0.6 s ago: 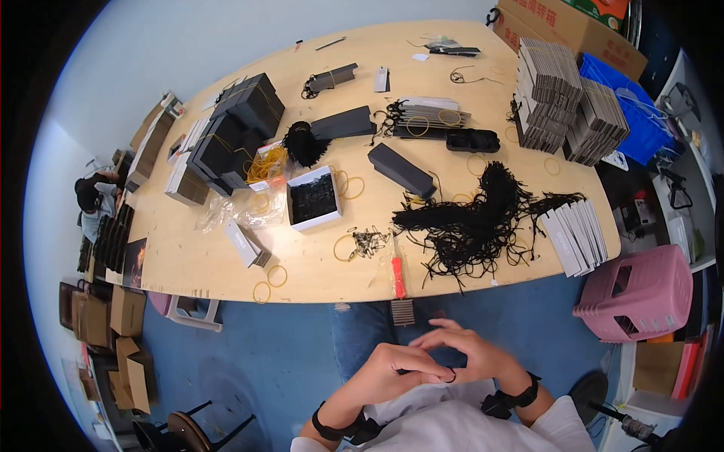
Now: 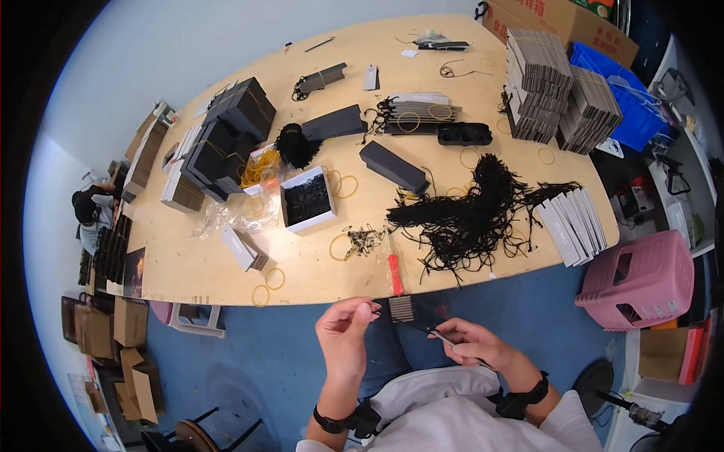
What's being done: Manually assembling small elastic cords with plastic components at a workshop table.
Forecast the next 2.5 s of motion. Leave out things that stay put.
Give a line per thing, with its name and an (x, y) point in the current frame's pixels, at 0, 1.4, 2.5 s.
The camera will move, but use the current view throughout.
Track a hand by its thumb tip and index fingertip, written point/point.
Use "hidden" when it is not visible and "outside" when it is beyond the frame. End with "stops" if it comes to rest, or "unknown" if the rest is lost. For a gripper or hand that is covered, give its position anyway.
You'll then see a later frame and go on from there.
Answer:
white hang tag with black cord: (448, 340) (557, 225) (544, 225)
left hand: (364, 306)/(365, 300) (346, 278)/(348, 272) (344, 257)/(341, 254)
right hand: (455, 347)/(435, 335) (565, 241)/(572, 233) (426, 269)/(428, 268)

